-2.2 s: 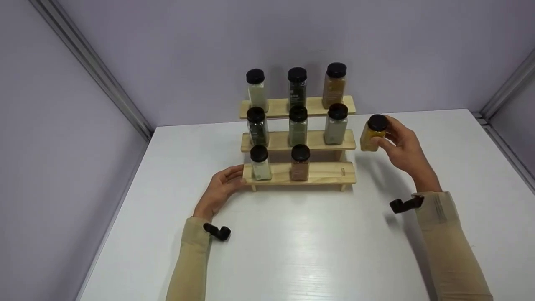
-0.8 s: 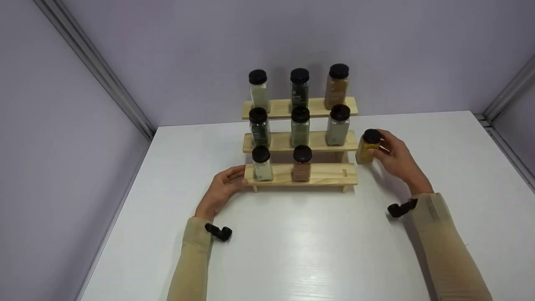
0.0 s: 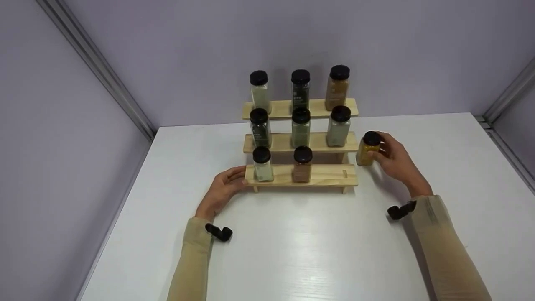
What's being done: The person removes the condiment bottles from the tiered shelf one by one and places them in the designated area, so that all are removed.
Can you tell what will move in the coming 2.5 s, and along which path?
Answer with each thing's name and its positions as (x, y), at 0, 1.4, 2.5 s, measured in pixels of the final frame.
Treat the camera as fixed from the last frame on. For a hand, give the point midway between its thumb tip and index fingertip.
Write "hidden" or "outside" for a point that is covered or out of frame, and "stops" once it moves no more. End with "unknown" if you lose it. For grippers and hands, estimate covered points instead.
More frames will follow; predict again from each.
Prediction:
right hand: (368, 142) (361, 131) (314, 151)

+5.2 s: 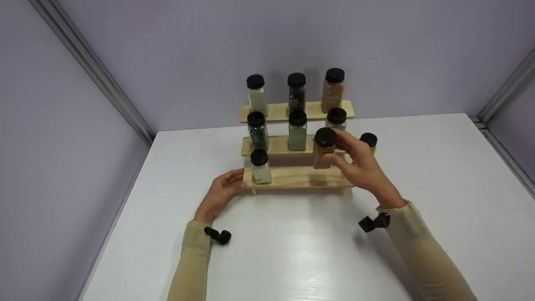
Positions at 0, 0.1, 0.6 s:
reddish-brown spice bottle with black cap: (324, 149) (327, 146) (344, 138)
right hand: (324, 144) (327, 141) (345, 132)

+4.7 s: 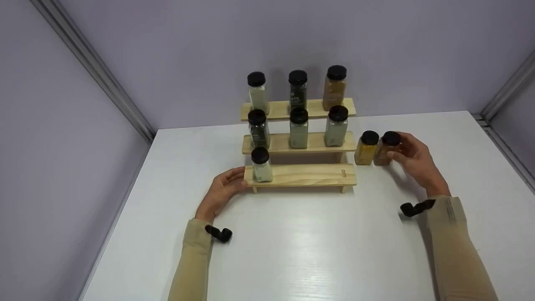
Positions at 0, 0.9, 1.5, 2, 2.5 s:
right hand: (387, 143) (392, 134) (382, 125) (324, 138) (290, 147)

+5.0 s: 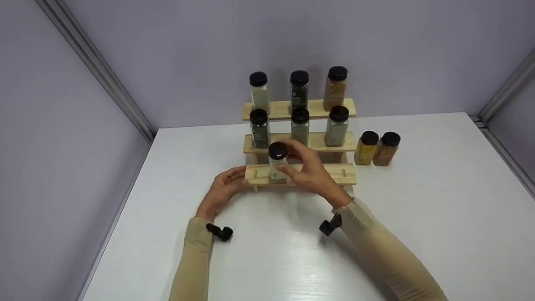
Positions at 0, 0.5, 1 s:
white spice bottle with black cap: (278, 161) (295, 158) (323, 152)
right hand: (277, 154) (295, 152) (322, 146)

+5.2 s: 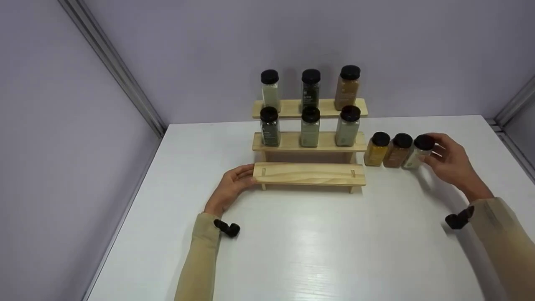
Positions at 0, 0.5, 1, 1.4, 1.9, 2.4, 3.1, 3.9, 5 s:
grey spice bottle with black cap: (348, 126) (348, 126) (348, 126) (348, 126) (348, 126) (348, 126) (348, 126) (348, 126) (374, 136)
right hand: (419, 146) (419, 147) (421, 139) (423, 126) (394, 122) (372, 122) (354, 120) (347, 120) (374, 128)

